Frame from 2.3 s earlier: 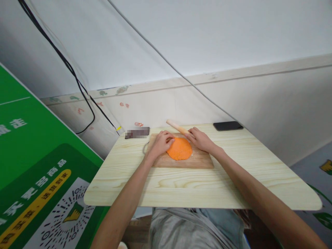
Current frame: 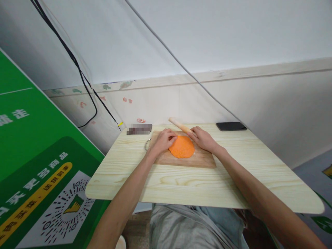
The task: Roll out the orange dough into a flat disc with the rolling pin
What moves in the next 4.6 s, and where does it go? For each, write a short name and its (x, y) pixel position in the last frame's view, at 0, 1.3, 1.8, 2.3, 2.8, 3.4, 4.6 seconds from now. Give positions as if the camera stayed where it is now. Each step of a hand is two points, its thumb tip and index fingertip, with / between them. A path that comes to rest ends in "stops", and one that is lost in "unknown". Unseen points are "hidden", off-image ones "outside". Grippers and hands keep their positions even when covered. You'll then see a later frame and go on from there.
wooden rolling pin: (184, 129) (179, 133) stops
left hand: (174, 137)/(177, 139) (166, 129)/(170, 128) stops
right hand: (188, 133)/(189, 135) (184, 128)/(184, 127) (184, 128)/(185, 127) (185, 128)/(186, 129) (186, 129)/(187, 131) (186, 130)/(187, 132) (186, 128)/(187, 129)

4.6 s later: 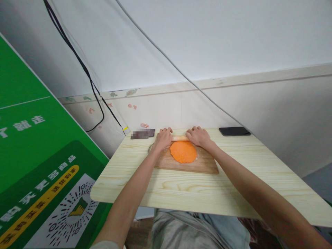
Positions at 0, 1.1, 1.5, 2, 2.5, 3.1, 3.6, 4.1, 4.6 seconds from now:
wooden rolling pin: (181, 138) (181, 138) (181, 140) (181, 143) (184, 143) (188, 142) stops
left hand: (169, 134)/(172, 133) (168, 134)/(172, 133) (168, 136)/(172, 133) (167, 142)/(173, 139) (177, 145)/(178, 140) (177, 156)/(182, 143) (182, 162)/(183, 142) (183, 162)/(183, 142) (180, 159)/(183, 142)
right hand: (188, 133)/(189, 134) (189, 133)/(191, 135) (190, 136)/(190, 136) (191, 143)/(191, 137) (189, 146)/(185, 138) (186, 161)/(185, 161) stops

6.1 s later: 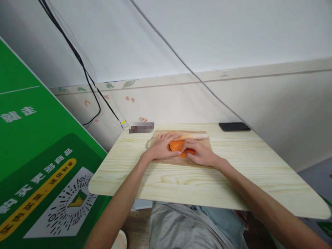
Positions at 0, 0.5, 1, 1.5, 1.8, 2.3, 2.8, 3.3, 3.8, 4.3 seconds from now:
left hand: (182, 153)/(183, 137) (184, 155)/(184, 136) (184, 154)/(184, 135) (185, 155)/(184, 135) (186, 155)/(185, 135) (185, 157)/(184, 135) (185, 156)/(184, 136) (176, 153)/(181, 137) (173, 148)/(178, 136) (174, 149)/(180, 137)
right hand: (189, 153)/(183, 155) (188, 156)/(182, 154) (188, 156)/(180, 153) (188, 156)/(181, 154) (187, 157)/(181, 154) (186, 156)/(180, 153) (193, 131)/(189, 130) (191, 135)/(191, 137) stops

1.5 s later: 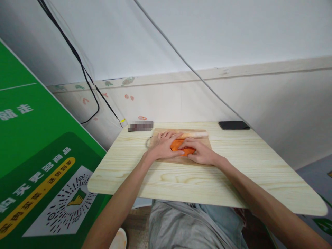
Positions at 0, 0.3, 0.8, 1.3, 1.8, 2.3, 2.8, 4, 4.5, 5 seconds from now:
left hand: (184, 153)/(184, 134) (185, 153)/(184, 133) (185, 155)/(184, 134) (185, 155)/(184, 134) (176, 151)/(180, 136) (173, 146)/(178, 135) (173, 147)/(180, 136) (170, 149)/(179, 135) stops
right hand: (187, 154)/(180, 152) (187, 155)/(180, 152) (186, 155)/(180, 151) (193, 130)/(189, 129) (191, 133)/(190, 135) stops

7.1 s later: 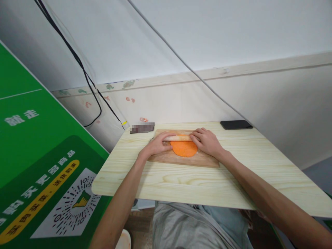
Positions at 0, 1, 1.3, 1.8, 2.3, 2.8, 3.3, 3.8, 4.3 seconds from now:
wooden rolling pin: (183, 138) (182, 139) (183, 138) (186, 141) (186, 143) (187, 149) (186, 144) (187, 149) (191, 150)
left hand: (171, 147)/(176, 135) (171, 146)/(176, 136) (171, 144)/(176, 136) (168, 135)/(174, 127) (171, 138)/(174, 135) (171, 148)/(172, 139) (172, 137)/(173, 136) (172, 142)/(173, 138) (168, 136)/(172, 137)
right hand: (192, 136)/(191, 138) (192, 136)/(191, 138) (191, 136)/(190, 138) (194, 133)/(190, 128) (196, 138)/(195, 136) (200, 155)/(199, 140) (197, 142)/(196, 134) (195, 147)/(194, 140) (182, 142)/(182, 133)

